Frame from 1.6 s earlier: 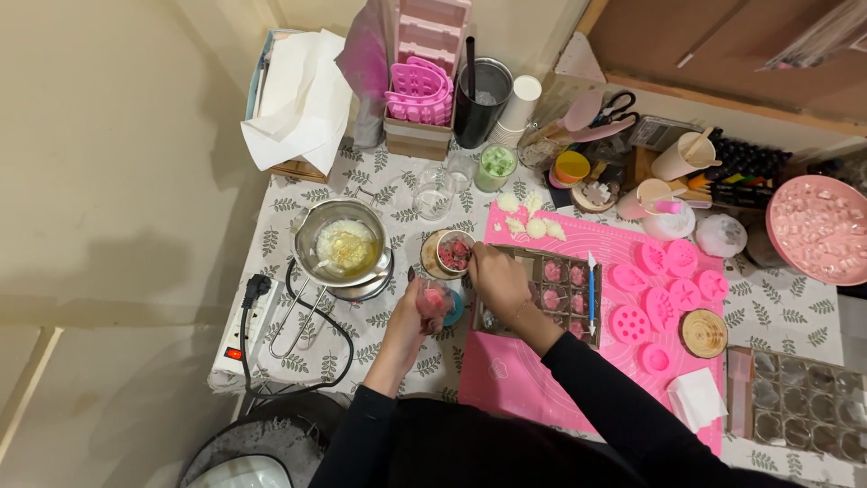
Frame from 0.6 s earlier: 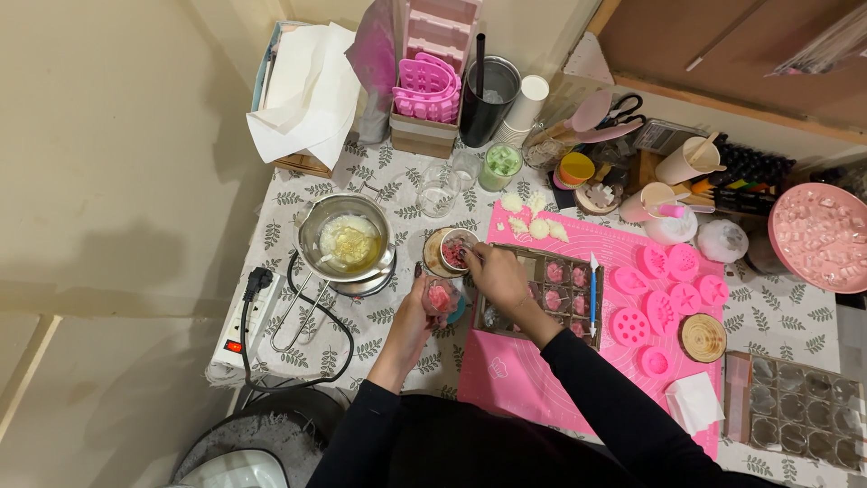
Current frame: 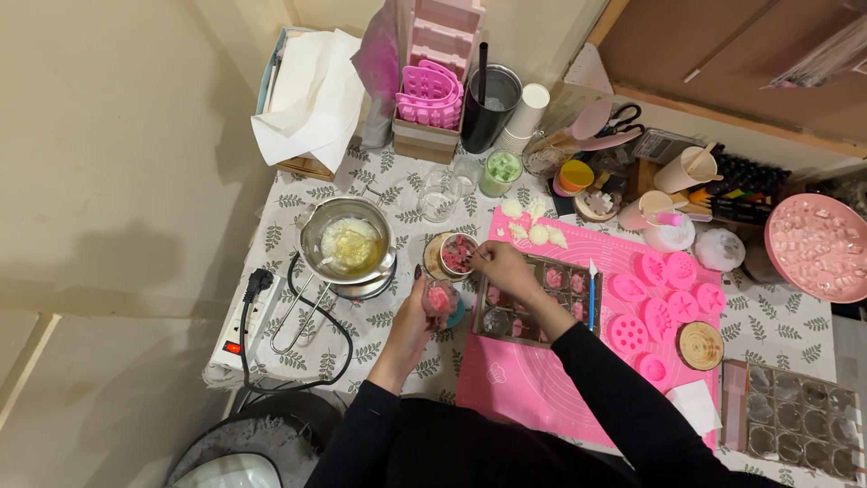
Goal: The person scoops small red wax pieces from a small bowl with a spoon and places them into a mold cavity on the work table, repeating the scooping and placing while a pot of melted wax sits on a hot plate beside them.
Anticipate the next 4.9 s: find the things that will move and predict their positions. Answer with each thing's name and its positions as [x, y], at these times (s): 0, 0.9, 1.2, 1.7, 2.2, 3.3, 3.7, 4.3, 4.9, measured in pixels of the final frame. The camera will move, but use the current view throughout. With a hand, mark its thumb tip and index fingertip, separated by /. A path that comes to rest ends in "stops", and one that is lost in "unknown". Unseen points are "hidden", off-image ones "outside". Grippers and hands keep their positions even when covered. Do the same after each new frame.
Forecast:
small clear glass jar with pink wax: [440, 298] [455, 274] [457, 274] [459, 279] [450, 274] [463, 269] [461, 267] [447, 253] [436, 273]
left hand: [419, 278]/[451, 289] [431, 252]/[457, 254] [438, 254]/[462, 254] [449, 259]/[467, 260] [435, 257]/[455, 258] [446, 257]/[462, 254] [445, 254]/[459, 250] [426, 242]/[439, 235] [416, 262]/[434, 255]
right hand: [475, 261]/[478, 262] [497, 280]/[494, 270] [493, 296]/[490, 284] [486, 302]/[479, 285] [484, 263]/[483, 265] [477, 272]/[479, 277] [473, 268]/[476, 277] [472, 260]/[472, 264] [482, 245]/[487, 247]

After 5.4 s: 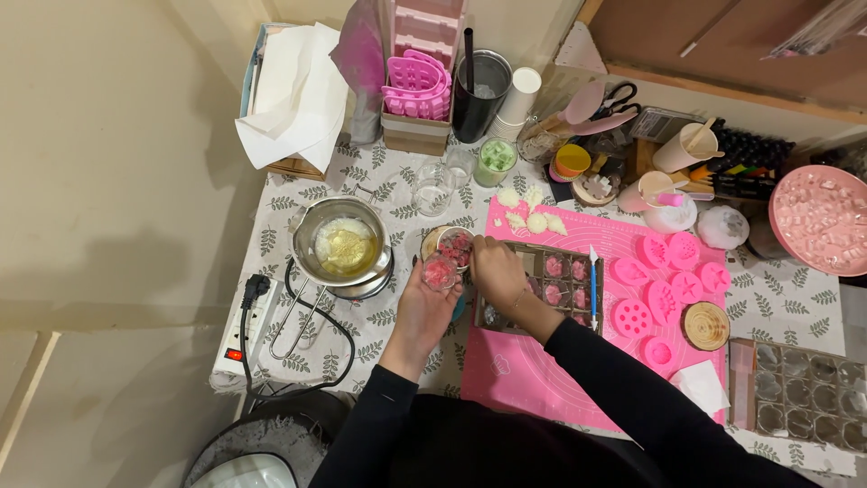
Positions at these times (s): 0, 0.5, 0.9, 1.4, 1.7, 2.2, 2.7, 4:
small clear glass jar with pink wax: [439, 272] [439, 267] [450, 266] [452, 273] [458, 280] [457, 285] [447, 268] [433, 272]
small metal spoon: [469, 245] [480, 243] [464, 258] [456, 261] [465, 265] hidden hidden [479, 243]
left hand: [417, 261]/[440, 255] [418, 262]/[432, 249] [428, 248]/[442, 244] [433, 253]/[456, 249] [441, 259]/[462, 255] [446, 261]/[459, 262] [426, 255]/[449, 253] [412, 261]/[441, 255]
right hand: [474, 250]/[479, 249] [494, 250]/[491, 256] [475, 277]/[476, 268] [487, 274]/[467, 262] [481, 277]/[483, 271] [477, 288]/[473, 278] [472, 299]/[464, 275] [487, 245]/[488, 246]

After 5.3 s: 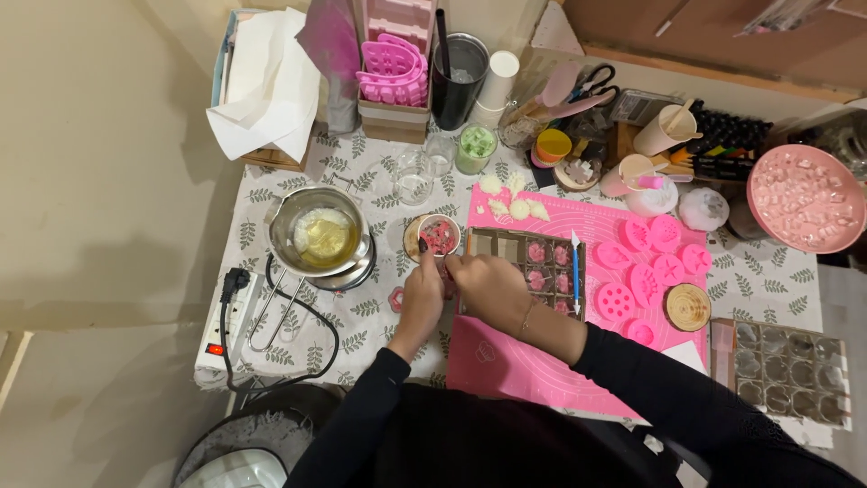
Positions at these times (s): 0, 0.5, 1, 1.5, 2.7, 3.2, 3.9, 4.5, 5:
small clear glass jar with pink wax: [444, 275] [446, 267] [446, 243] [443, 247] [431, 252] [432, 270] [427, 323] [441, 349] [475, 347]
small metal spoon: hidden [452, 242] [461, 235] [459, 240] [465, 227] [453, 238] stops
left hand: [425, 250]/[438, 289] [422, 231]/[456, 261] [424, 233]/[443, 224] [429, 237]/[446, 229] [409, 229]/[442, 239] [411, 242]/[443, 256] [442, 339]/[427, 307] [446, 358]/[445, 330] [463, 358]/[466, 323]
right hand: [464, 283]/[459, 272] [462, 260]/[463, 256] [471, 243]/[469, 242] [468, 246]/[465, 247] [475, 233]/[480, 243] [460, 241]/[464, 244] stops

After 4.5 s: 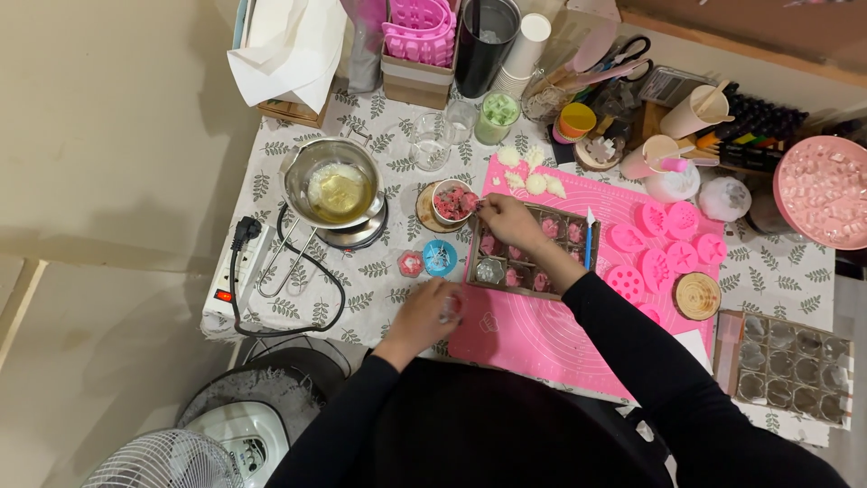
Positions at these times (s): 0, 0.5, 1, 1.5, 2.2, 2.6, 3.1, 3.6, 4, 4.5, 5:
small clear glass jar with pink wax: [452, 310] [487, 312] stops
left hand: [457, 321]/[458, 292] [473, 322]/[479, 288] [445, 285]/[445, 271] [358, 270]/[337, 262] [354, 259]/[350, 255] [359, 266]/[355, 259] [321, 211]/[320, 198] [326, 206]/[322, 195] [434, 203]/[433, 189] [454, 197]/[454, 193] [446, 199]/[446, 195]
right hand: [483, 211]/[487, 216] [484, 209]/[484, 212] [480, 212]/[481, 216] [479, 211]/[481, 212] [483, 212]/[484, 214] [483, 212]/[486, 215] [480, 213]/[479, 215] [478, 211]/[478, 213] [477, 209]/[478, 213] [478, 209]/[475, 201] [489, 205]/[487, 200]

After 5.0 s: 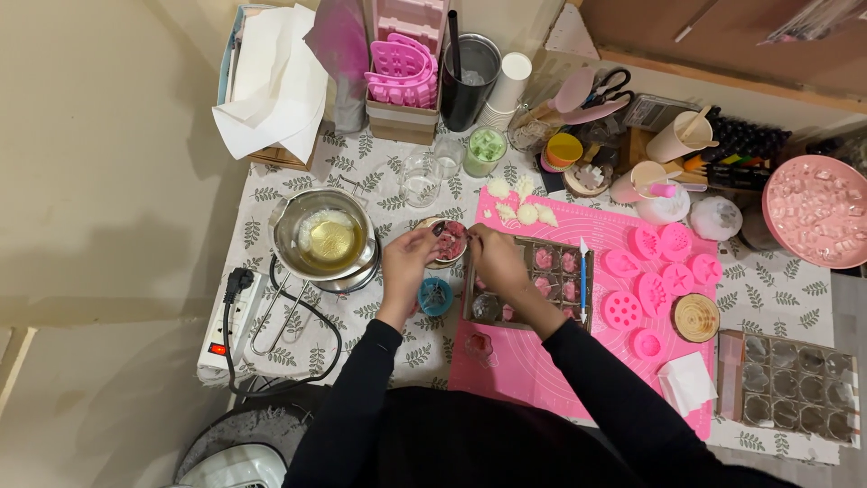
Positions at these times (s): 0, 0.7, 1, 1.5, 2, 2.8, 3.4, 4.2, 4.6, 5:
left hand: [431, 235]/[431, 230] [429, 239]/[430, 222] [430, 237]/[430, 216] [431, 239]/[433, 222] [433, 236]/[442, 234] [427, 238]/[438, 237] [417, 235]/[428, 235] [432, 235]/[439, 233] [436, 234]/[451, 235] [442, 231]/[452, 234]
right hand: [473, 239]/[472, 233] [465, 238]/[461, 228] [447, 242]/[446, 233] [450, 240]/[445, 236] [450, 245]/[447, 238] [451, 255]/[449, 243] [459, 245]/[449, 230] [459, 247]/[460, 245] stops

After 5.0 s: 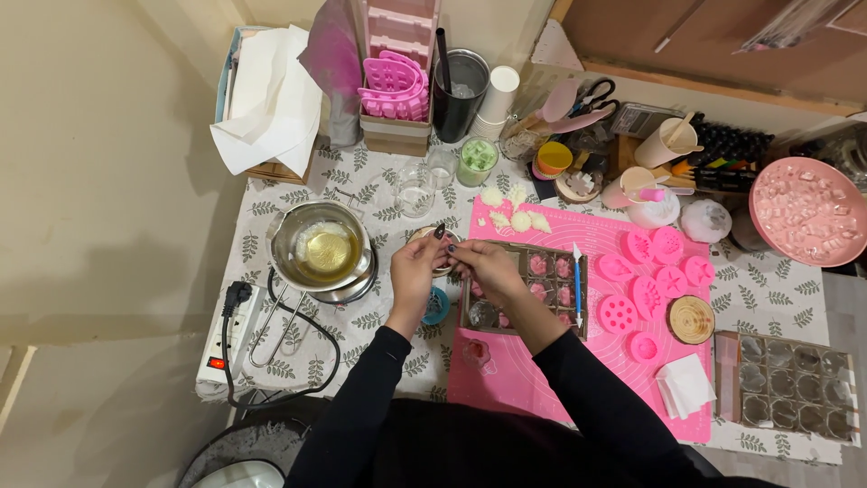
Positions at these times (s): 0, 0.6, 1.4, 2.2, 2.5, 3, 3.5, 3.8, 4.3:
left hand: [433, 236]/[444, 238] [430, 237]/[441, 238] [426, 238]/[428, 234] [438, 239]/[438, 231] [438, 237]/[437, 229] [438, 235]/[435, 229] [432, 241]/[430, 232] stops
right hand: [456, 250]/[452, 252] [453, 250]/[451, 250] [454, 251]/[451, 252] [454, 252]/[455, 250] [458, 252]/[457, 251] [454, 244]/[452, 239] [456, 235]/[451, 234] [455, 249]/[451, 240] [452, 238]/[446, 233]

